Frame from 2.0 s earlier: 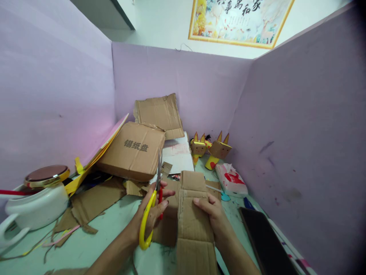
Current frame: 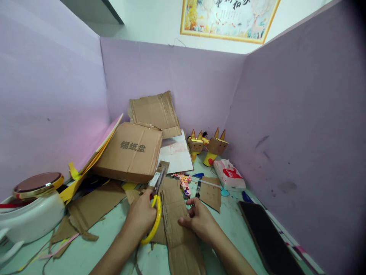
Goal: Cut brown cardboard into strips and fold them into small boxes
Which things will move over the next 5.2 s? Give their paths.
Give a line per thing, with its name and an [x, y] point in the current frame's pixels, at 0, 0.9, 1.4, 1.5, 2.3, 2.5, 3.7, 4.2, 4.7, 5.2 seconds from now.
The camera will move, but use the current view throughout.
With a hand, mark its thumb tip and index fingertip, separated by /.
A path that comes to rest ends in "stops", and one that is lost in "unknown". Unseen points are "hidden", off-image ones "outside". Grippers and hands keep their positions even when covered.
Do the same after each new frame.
scissors with yellow and red handles: [156, 197] [159, 194] [170, 201] [172, 203] [170, 198] [168, 197] [158, 194] [161, 197] [167, 198] [163, 194]
plain brown cardboard strip: [180, 228] [181, 209] [186, 208] [187, 208] [185, 204] [185, 202] [183, 230] [184, 229] [186, 234] [175, 236]
left hand: [149, 205]/[156, 196] [172, 205]/[167, 192] [176, 207]/[174, 191] [177, 207]/[177, 190] [178, 202]/[174, 185] [179, 202]/[174, 185] [177, 197]/[172, 178] [180, 199]/[177, 185] [184, 207]/[187, 190] [184, 207]/[189, 197]
right hand: [180, 220]/[184, 206] [191, 203]/[187, 199] [187, 205]/[188, 192] [188, 205]/[189, 193] [186, 205]/[184, 198] [186, 203]/[185, 195] [189, 205]/[184, 208] [203, 188]/[199, 191] [209, 184]/[211, 201] [197, 184]/[200, 197]

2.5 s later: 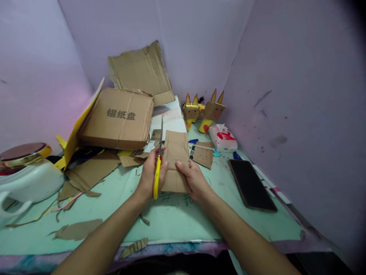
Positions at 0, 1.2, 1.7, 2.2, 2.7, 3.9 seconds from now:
scissors with yellow and red handles: [159, 158] [147, 155] [150, 158] [155, 157] [150, 153] [132, 147]
plain brown cardboard strip: [176, 161] [173, 182] [173, 181] [174, 184] [163, 186] [162, 168]
left hand: [170, 162]/[165, 148] [166, 156]/[162, 141] [169, 158]/[167, 147] [173, 163]/[176, 150] [171, 162]/[178, 155] [147, 143]/[139, 143]
right hand: [176, 162]/[176, 157] [178, 162]/[174, 166] [191, 145]/[187, 148] [198, 140]/[199, 156] [185, 141]/[189, 154] [166, 166]/[160, 166]

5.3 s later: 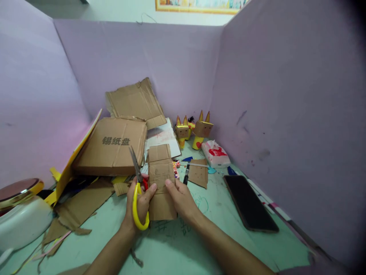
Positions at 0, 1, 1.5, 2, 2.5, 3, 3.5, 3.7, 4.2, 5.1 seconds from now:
scissors with yellow and red handles: [140, 183] [132, 181] [130, 178] [126, 179] [136, 185] [147, 187] [149, 193] [146, 187] [151, 195] [163, 201]
plain brown cardboard strip: [161, 183] [156, 175] [150, 173] [150, 174] [168, 183] [171, 181] [175, 187] [180, 178] [206, 164] [198, 179]
left hand: [157, 183]/[147, 177] [151, 177]/[141, 172] [147, 175]/[141, 170] [145, 174]/[138, 171] [150, 179]/[146, 175] [165, 191]/[156, 184] [165, 199]/[160, 188] [158, 188]/[156, 182] [154, 199]/[157, 174] [151, 209]/[165, 185]
right hand: [166, 181]/[160, 177] [161, 192]/[150, 186] [161, 189]/[160, 196] [163, 184]/[161, 192] [171, 176]/[167, 174] [173, 175]/[174, 171] [172, 179]/[170, 169] [180, 171]/[179, 164] [204, 163]/[199, 157] [193, 182]/[188, 172]

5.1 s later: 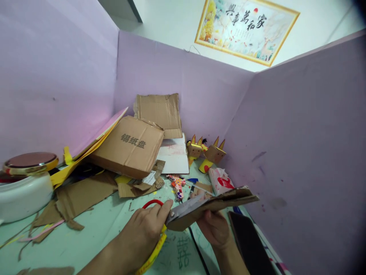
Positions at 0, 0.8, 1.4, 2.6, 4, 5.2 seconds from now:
scissors with yellow and red handles: [168, 219] [164, 212] [162, 204] [141, 188] [163, 206] [147, 189]
plain brown cardboard strip: [213, 208] [181, 220] [190, 212] [185, 239] stops
brown cardboard strip with printed symbols: hidden hidden hidden [154, 231] [181, 209] [176, 238]
left hand: [153, 224]/[173, 202] [171, 222]/[174, 213] [164, 205]/[165, 184] [158, 194]/[155, 186] [154, 210]/[162, 186] [161, 193]/[157, 185]
right hand: [207, 209]/[200, 196] [190, 203]/[189, 189] [203, 192]/[202, 183] [185, 197]/[185, 184] [187, 198]/[184, 187] [175, 208]/[167, 201]

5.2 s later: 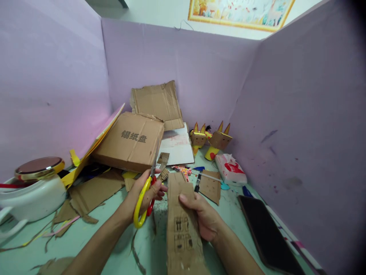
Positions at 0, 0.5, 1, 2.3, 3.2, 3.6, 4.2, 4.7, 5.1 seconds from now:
scissors with yellow and red handles: [150, 182] [156, 189] [162, 198] [165, 199] [159, 195] [162, 198] [171, 197] stops
brown cardboard strip with printed symbols: [183, 225] [193, 201] [201, 181] [215, 179] [198, 195] [195, 195] [190, 207] stops
right hand: [180, 197]/[172, 191] [186, 197]/[179, 179] [200, 177]/[197, 173] [212, 173]/[210, 168] [216, 174]/[213, 168] [212, 175]/[210, 167] [202, 181]/[200, 170] [200, 184]/[197, 173] [202, 183]/[205, 172]

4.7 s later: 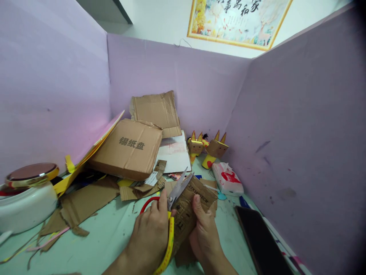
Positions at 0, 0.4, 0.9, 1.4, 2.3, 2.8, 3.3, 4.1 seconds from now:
scissors with yellow and red handles: [170, 208] [170, 205] [162, 202] [154, 197] [150, 193] [147, 195] [133, 196] [156, 205]
brown cardboard strip with printed symbols: [186, 215] [186, 217] [180, 233] [171, 222] [174, 206] [177, 240] [184, 196] [223, 181]
left hand: [167, 209]/[165, 192] [171, 209]/[172, 199] [175, 219]/[171, 206] [168, 210]/[165, 202] [168, 201]/[156, 207] [156, 207]/[154, 194] [152, 194]/[142, 190] [161, 206]/[166, 193]
right hand: [196, 194]/[194, 183] [198, 194]/[202, 182] [195, 186]/[179, 189] [190, 191]/[189, 206] [182, 206]/[176, 207] [195, 257]/[190, 247] [176, 203]/[170, 197] [212, 187]/[210, 181]

